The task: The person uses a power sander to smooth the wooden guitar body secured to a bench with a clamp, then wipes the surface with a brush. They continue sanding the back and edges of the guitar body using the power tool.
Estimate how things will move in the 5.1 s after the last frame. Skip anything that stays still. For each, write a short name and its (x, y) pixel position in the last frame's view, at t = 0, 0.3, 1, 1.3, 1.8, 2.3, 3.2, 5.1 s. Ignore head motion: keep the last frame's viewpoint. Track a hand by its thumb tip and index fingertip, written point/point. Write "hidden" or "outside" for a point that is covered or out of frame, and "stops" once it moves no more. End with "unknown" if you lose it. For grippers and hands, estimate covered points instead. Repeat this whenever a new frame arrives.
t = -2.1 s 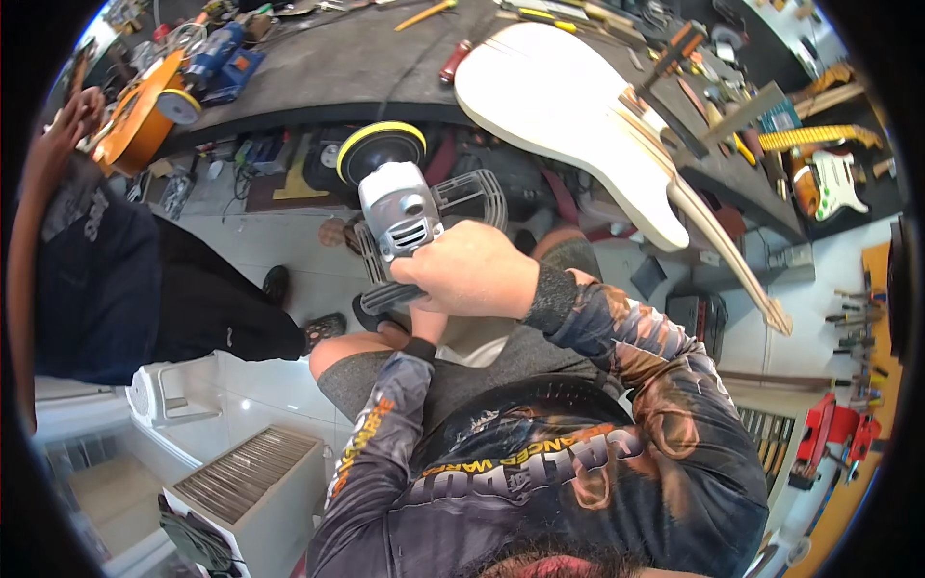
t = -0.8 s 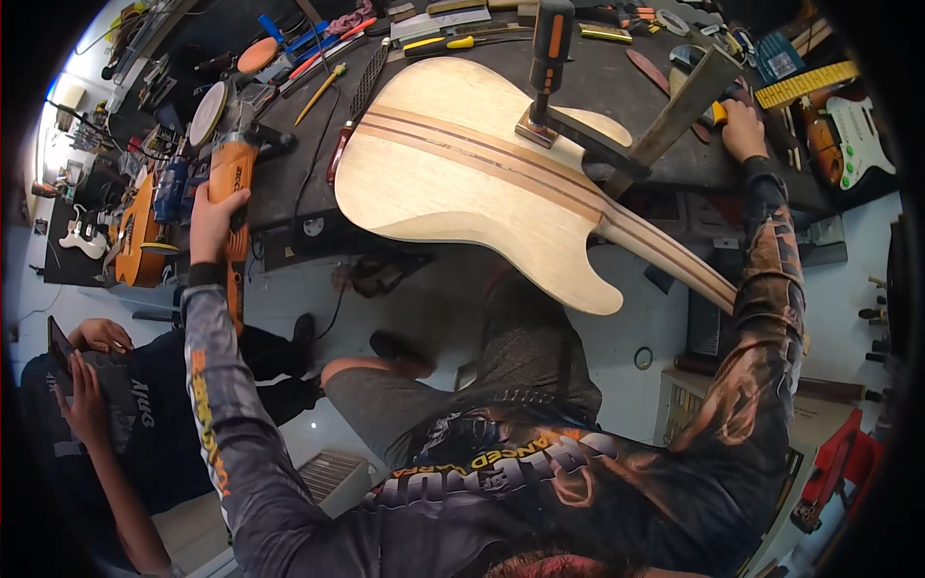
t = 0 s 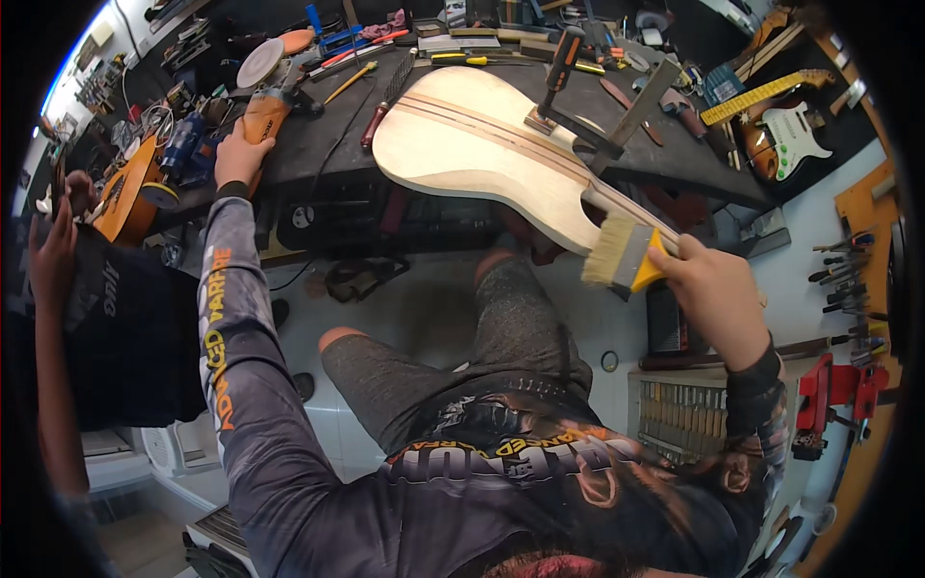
orange power sander: (262, 127) (254, 149) stops
yellow-handled paintbrush: (632, 254) (540, 212) (370, 228) (529, 231) (488, 259) (387, 246) (382, 228) (387, 239)
left hand: (270, 140)/(247, 118) (318, 205)/(293, 179) (381, 223)/(377, 203) (529, 240)/(529, 205) (497, 271)/(501, 244) (397, 235)/(386, 208) (389, 222)/(376, 192) (363, 221)/(353, 206)
right hand: (679, 277)/(658, 253) (567, 225)/(565, 214) (509, 309)/(496, 274) (528, 341)/(525, 335) (528, 332)/(526, 330) stops

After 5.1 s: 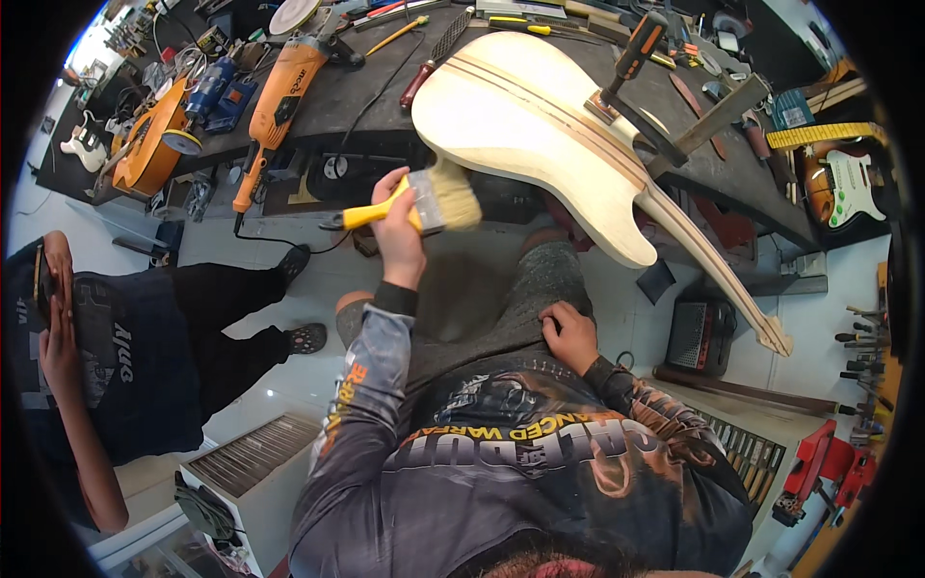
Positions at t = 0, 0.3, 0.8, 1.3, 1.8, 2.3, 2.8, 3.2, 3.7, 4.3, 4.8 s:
yellow-handled paintbrush: (415, 205) (424, 198) (394, 200) (391, 195) (559, 263) (365, 209) (433, 274) (426, 271) (425, 271) (426, 296) (705, 214)
left hand: (391, 185)/(382, 166) (420, 190)/(404, 165) (386, 188)/(370, 168) (394, 192)/(374, 174) (574, 266)/(578, 226) (370, 199)/(347, 180) (447, 276)/(440, 260) (439, 274)/(433, 263) (438, 274)/(433, 265) (424, 280)/(426, 279) (374, 238)/(367, 205)

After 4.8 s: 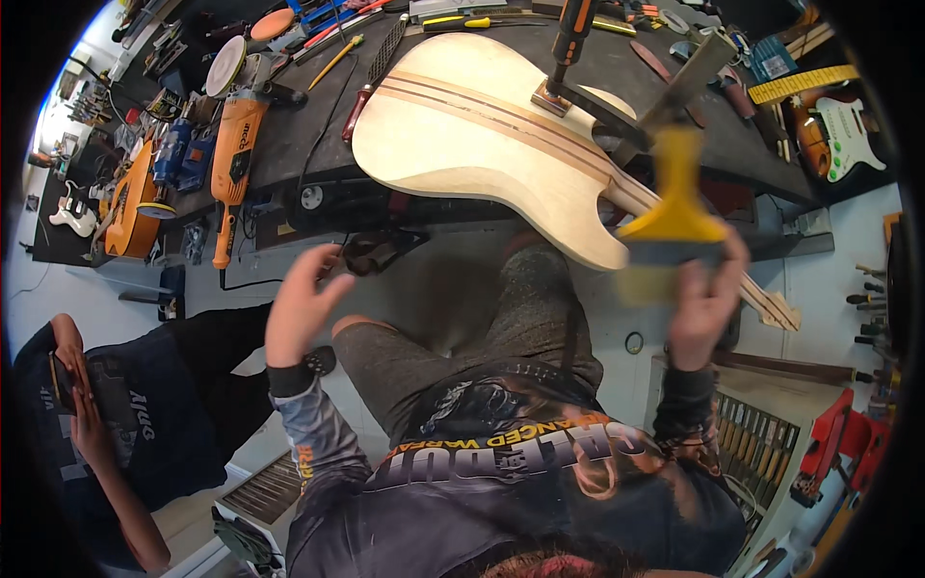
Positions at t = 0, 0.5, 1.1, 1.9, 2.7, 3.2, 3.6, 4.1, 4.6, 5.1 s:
orange power sander: (236, 149) (236, 149) (225, 155) (226, 177) (242, 225) (303, 210) (311, 207) (328, 222) (328, 219) (409, 193)
yellow-handled paintbrush: (672, 224) (690, 92) stops
left hand: (349, 282)/(337, 251) (245, 234)/(207, 212) (233, 234)/(204, 219) (222, 342)/(224, 327) (304, 422)/(298, 411) (332, 392)/(327, 382) (343, 396)/(337, 392) (358, 409)/(353, 400) (364, 405)/(358, 400) (398, 403)/(390, 389)
right hand: (686, 256)/(713, 222) (717, 131)/(724, 119) (731, 135)/(729, 124) (330, 220)/(376, 115) (255, 220)/(273, 196) (287, 171)/(343, 179) (289, 174)/(338, 168) (307, 188)/(356, 179) (302, 194)/(350, 182) (404, 180)/(445, 164)

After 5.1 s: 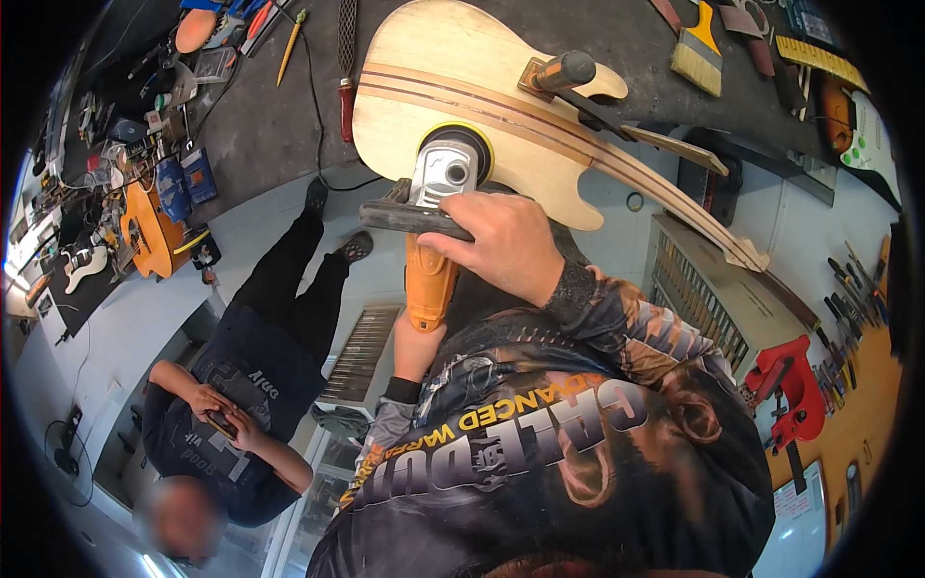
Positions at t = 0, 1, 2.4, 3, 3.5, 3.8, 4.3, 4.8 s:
orange power sander: (432, 249) (438, 245) (404, 236) (427, 234) (468, 249) (460, 244) (474, 259) (501, 267)
left hand: (443, 321)/(435, 309) (438, 317)/(430, 305) (407, 305)/(404, 297) (412, 307)/(407, 295) (420, 305)/(415, 289) (417, 306)/(413, 289) (425, 315)/(421, 295) (445, 317)/(439, 296)
right hand: (427, 247)/(451, 215) (442, 237)/(471, 211) (397, 224)/(437, 205) (440, 230)/(474, 209) (507, 266)/(537, 252) (490, 255)/(520, 239) (516, 282)/(541, 267) (543, 294)/(567, 280)

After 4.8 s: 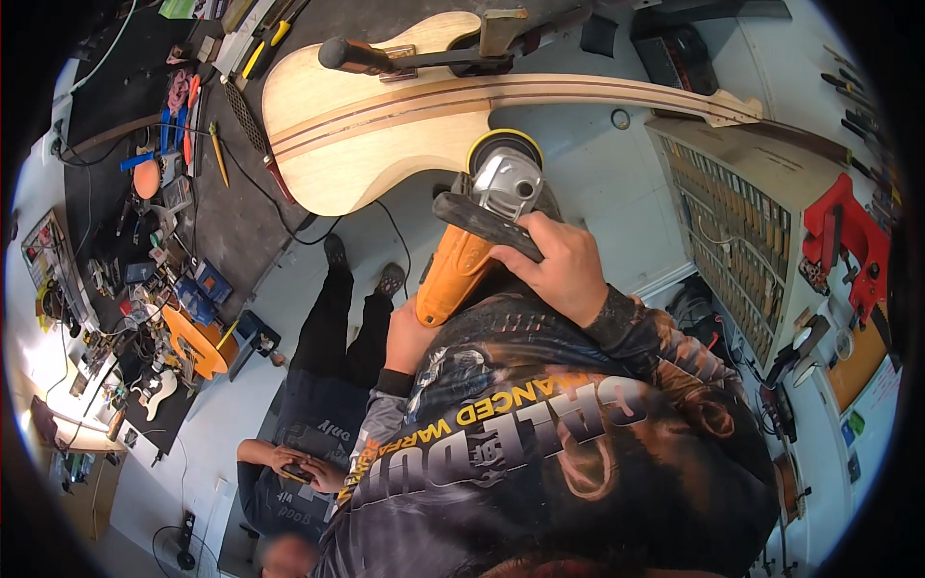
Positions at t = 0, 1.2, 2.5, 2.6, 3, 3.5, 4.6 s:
orange power sander: (465, 246) (463, 243) (342, 281) (347, 276) (432, 240) (385, 257) (498, 286)
left hand: (448, 313)/(437, 296) (457, 312)/(441, 296) (408, 325)/(406, 326) (410, 322)/(407, 322) (446, 313)/(435, 300) (431, 320)/(423, 308) (450, 312)/(443, 297)
right hand: (493, 255)/(517, 229) (491, 247)/(518, 223) (293, 288)/(310, 255) (303, 277)/(322, 242) (425, 239)/(453, 211) (356, 254)/(372, 221) (540, 309)/(550, 302)

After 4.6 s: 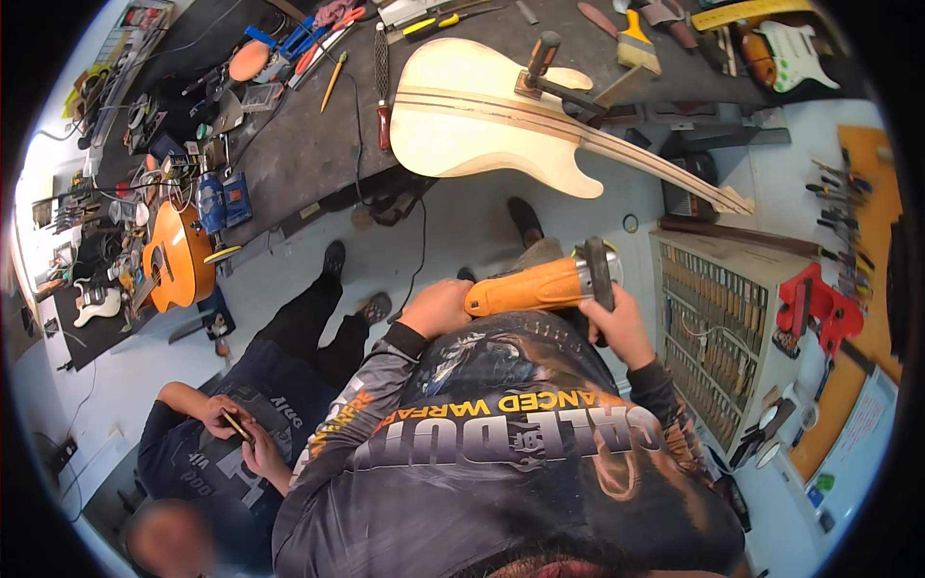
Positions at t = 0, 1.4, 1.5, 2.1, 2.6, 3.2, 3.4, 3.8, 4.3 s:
orange power sander: (539, 286) (632, 260) (634, 259) (681, 258) (653, 249) (651, 248) (654, 248) (655, 249) (647, 244)
left hand: (477, 308)/(472, 295) (465, 296)/(457, 285) (474, 294)/(466, 284) (509, 218)/(494, 195) (523, 341)/(511, 329) (533, 285)/(525, 273) (528, 307)/(519, 295) (521, 300)/(510, 288) (523, 294)/(513, 280)
right hand: (581, 302)/(586, 303) (651, 255)/(657, 269) (653, 251)/(658, 264) (657, 257)/(662, 266) (650, 252)/(654, 258) (649, 254)/(653, 258) (651, 255)/(655, 262) (650, 258)/(656, 265) (644, 253)/(649, 256)

